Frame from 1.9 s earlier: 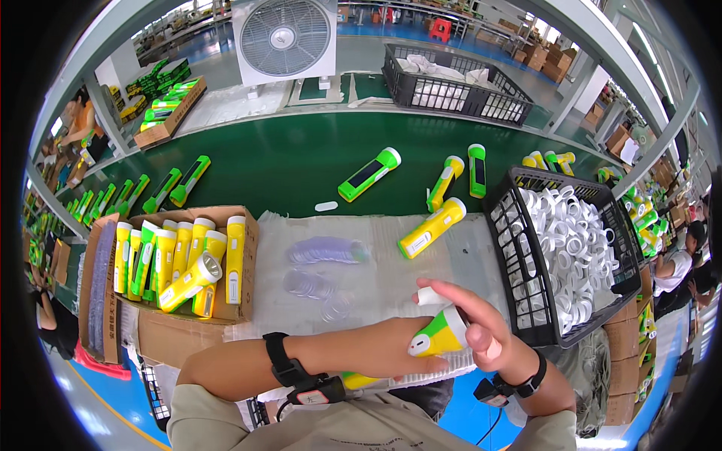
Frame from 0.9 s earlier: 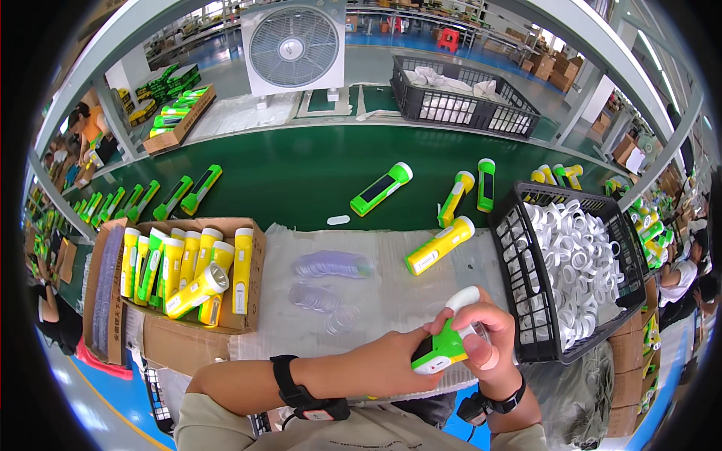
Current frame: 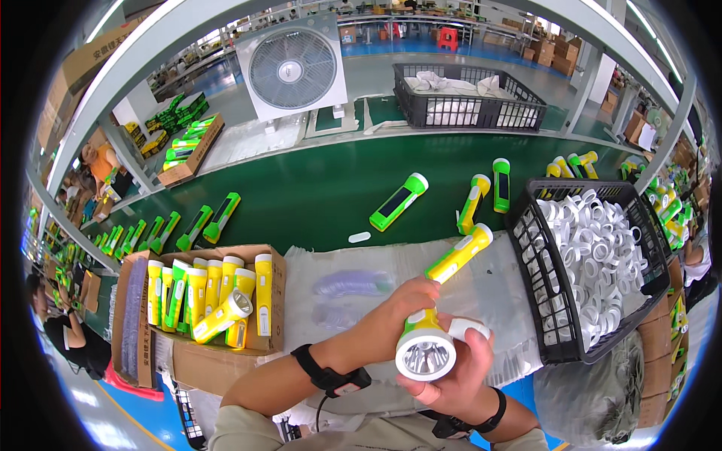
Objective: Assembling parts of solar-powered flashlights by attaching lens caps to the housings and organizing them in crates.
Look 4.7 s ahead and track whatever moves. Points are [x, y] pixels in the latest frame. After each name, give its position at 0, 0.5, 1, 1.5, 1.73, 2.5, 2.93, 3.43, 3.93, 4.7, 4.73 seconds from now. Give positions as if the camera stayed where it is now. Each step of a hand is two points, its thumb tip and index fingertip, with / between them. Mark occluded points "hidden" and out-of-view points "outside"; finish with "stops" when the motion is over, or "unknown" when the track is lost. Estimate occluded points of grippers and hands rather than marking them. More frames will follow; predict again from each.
green and yellow solar flashlight: [422, 336] [398, 322] [346, 212] [353, 209] stops
green and yellow solar flashlight: [221, 218] [221, 218] [221, 218] [225, 214] [222, 200] [386, 382] [400, 370] hidden hidden [403, 350] [400, 352]
left hand: [433, 341]/[434, 306] [398, 326]/[415, 307] [363, 219]/[339, 192] [227, 227]/[222, 220] [240, 217]/[236, 193] [396, 393]/[404, 362] [385, 373]/[395, 338] [378, 353]/[384, 334] [358, 307]/[368, 303] [408, 377]/[413, 327] [406, 378]/[410, 328]
right hand: [395, 379]/[471, 325] [483, 323]/[495, 281] [497, 354]/[506, 330] [504, 357]/[507, 349] [494, 344]/[499, 334] [379, 386]/[381, 356] [387, 361]/[371, 340] [366, 263]/[370, 242] [359, 265]/[367, 258] [407, 350]/[425, 337] [405, 352]/[424, 338]

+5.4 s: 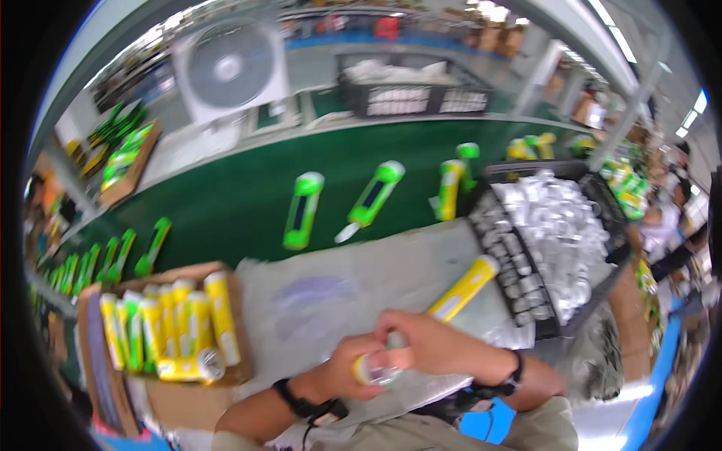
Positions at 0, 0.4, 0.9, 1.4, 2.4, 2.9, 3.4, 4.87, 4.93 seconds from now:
green and yellow solar flashlight: [376, 366] [349, 360] [348, 346] [359, 350] [383, 359] [367, 357] hidden [393, 349] [403, 348]
white lens cap ring: hidden hidden hidden hidden [379, 363] [364, 363] hidden [431, 333] [444, 331]
clear plastic lens disc: [377, 366] [341, 359] hidden hidden hidden hidden hidden hidden hidden
left hand: [382, 394]/[382, 360] [357, 385]/[346, 335] [360, 368]/[344, 334] [348, 345]/[335, 319] [398, 378]/[389, 334] [393, 374]/[389, 338] outside/[401, 431] [379, 377]/[375, 333] [374, 392]/[372, 346]
right hand: [369, 363]/[381, 341] [539, 228]/[537, 217] [555, 277]/[554, 263] [545, 243]/[548, 232] [397, 385]/[355, 347] [371, 381]/[344, 341] outside/[339, 433] [427, 367]/[435, 284] [451, 363]/[470, 277]

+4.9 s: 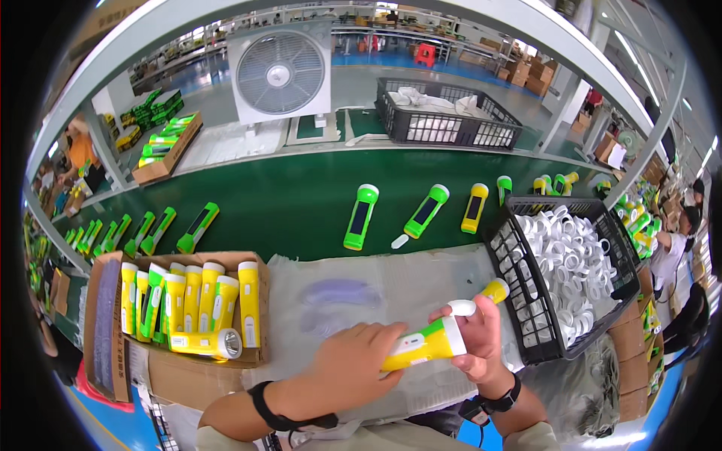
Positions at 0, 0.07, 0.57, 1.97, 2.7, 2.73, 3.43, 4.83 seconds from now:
green and yellow solar flashlight: [417, 346] [428, 347] hidden [477, 357] [374, 260] [370, 257] [316, 202] [375, 193]
green and yellow solar flashlight: [426, 211] [426, 211] [426, 211] [426, 211] [426, 211] [426, 211] [426, 211] [445, 208]
white lens cap ring: [453, 336] [465, 336] hidden [499, 354] [386, 242] [382, 238] [318, 173] [366, 172]
left hand: [398, 373]/[403, 330] [391, 387]/[396, 346] [412, 406]/[419, 394] [406, 379]/[419, 344] [413, 380]/[426, 358] [415, 383]/[428, 360] [325, 221]/[316, 208] [441, 217]/[423, 200]
right hand: [445, 365]/[463, 293] [468, 364]/[493, 290] [474, 388]/[467, 359] [481, 381]/[485, 335] [471, 369]/[471, 363] [473, 373]/[472, 368] [486, 390]/[493, 366] [483, 422]/[479, 416]

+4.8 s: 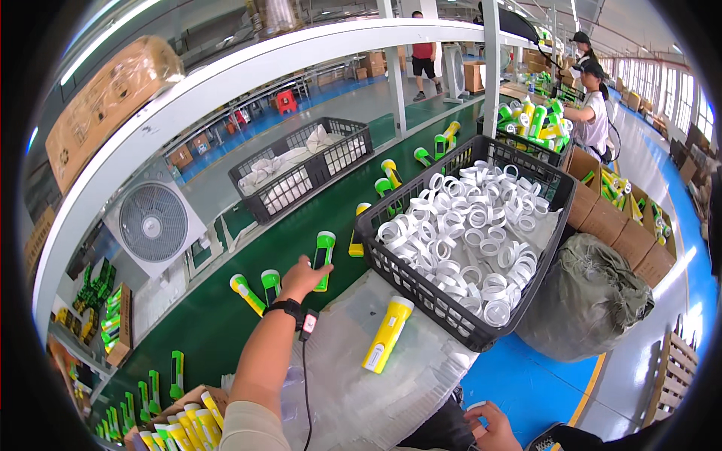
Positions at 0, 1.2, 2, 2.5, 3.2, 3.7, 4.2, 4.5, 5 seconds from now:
green and yellow solar flashlight: [272, 291] [272, 291] [280, 295] [287, 295] stops
green and yellow solar flashlight: [323, 260] [332, 275] [332, 254] [332, 254] [332, 254] [332, 254] hidden hidden hidden
left hand: [325, 269]/[305, 264] [304, 299]/[302, 279] [267, 301]/[280, 320] [259, 348]/[252, 349] [195, 446]/[192, 441] [391, 431]/[391, 425] [443, 412]/[431, 404] [482, 391]/[462, 387] [573, 310]/[571, 310]
right hand: [472, 421]/[468, 416] [470, 407]/[465, 399] [464, 402]/[460, 396] [482, 381]/[479, 378] [475, 400]/[471, 402] [484, 424]/[488, 422] [535, 426]/[529, 420] [554, 445]/outside [636, 333]/[634, 332]

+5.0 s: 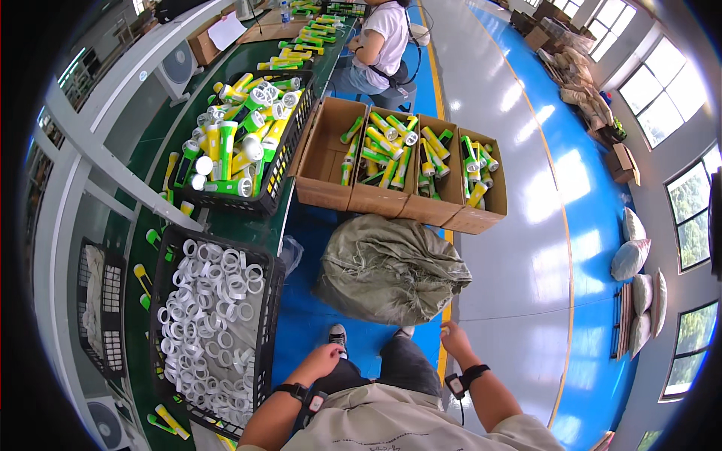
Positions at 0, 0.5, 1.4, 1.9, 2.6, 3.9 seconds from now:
gray-green woven sack: [390, 272] [388, 273] [393, 290] [384, 290] [390, 289] [380, 287]
left hand: [338, 355]/[341, 348] [399, 301]/[409, 289] [367, 381]/[370, 374] [412, 358]/[387, 340] [440, 347]/[441, 338] [411, 317]/[413, 312]
right hand: [442, 332]/[443, 325] [434, 268]/[432, 255] [450, 228]/[443, 231] [430, 232]/[427, 233] [438, 282]/[436, 277] [417, 317]/[417, 310]

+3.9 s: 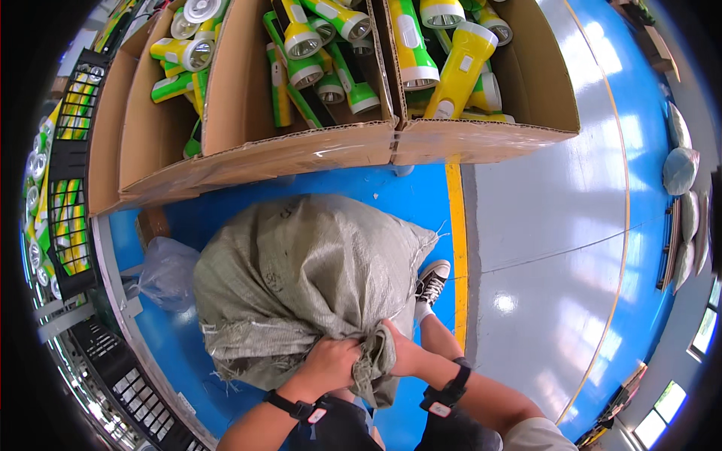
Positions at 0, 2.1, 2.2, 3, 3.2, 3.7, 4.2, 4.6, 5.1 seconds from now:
gray-green woven sack: [310, 288] [337, 324] [342, 321] [356, 324] [345, 336] [362, 336] [328, 323] [330, 341] [322, 339]
left hand: [351, 366]/[354, 355] outside [436, 447]/[429, 440] [343, 390]/[349, 380] [314, 424]/[312, 424] [328, 392]/[331, 385] [262, 360]/[260, 345] [212, 415]/[218, 403] [267, 391]/[262, 379]
right hand: [370, 351]/[373, 330] [449, 256]/[437, 253] [457, 261]/[446, 257] [582, 270]/[569, 244] [367, 386]/[331, 375] [431, 419]/[428, 413] [353, 346]/[342, 321] [356, 367]/[363, 352] [315, 386]/[288, 369]

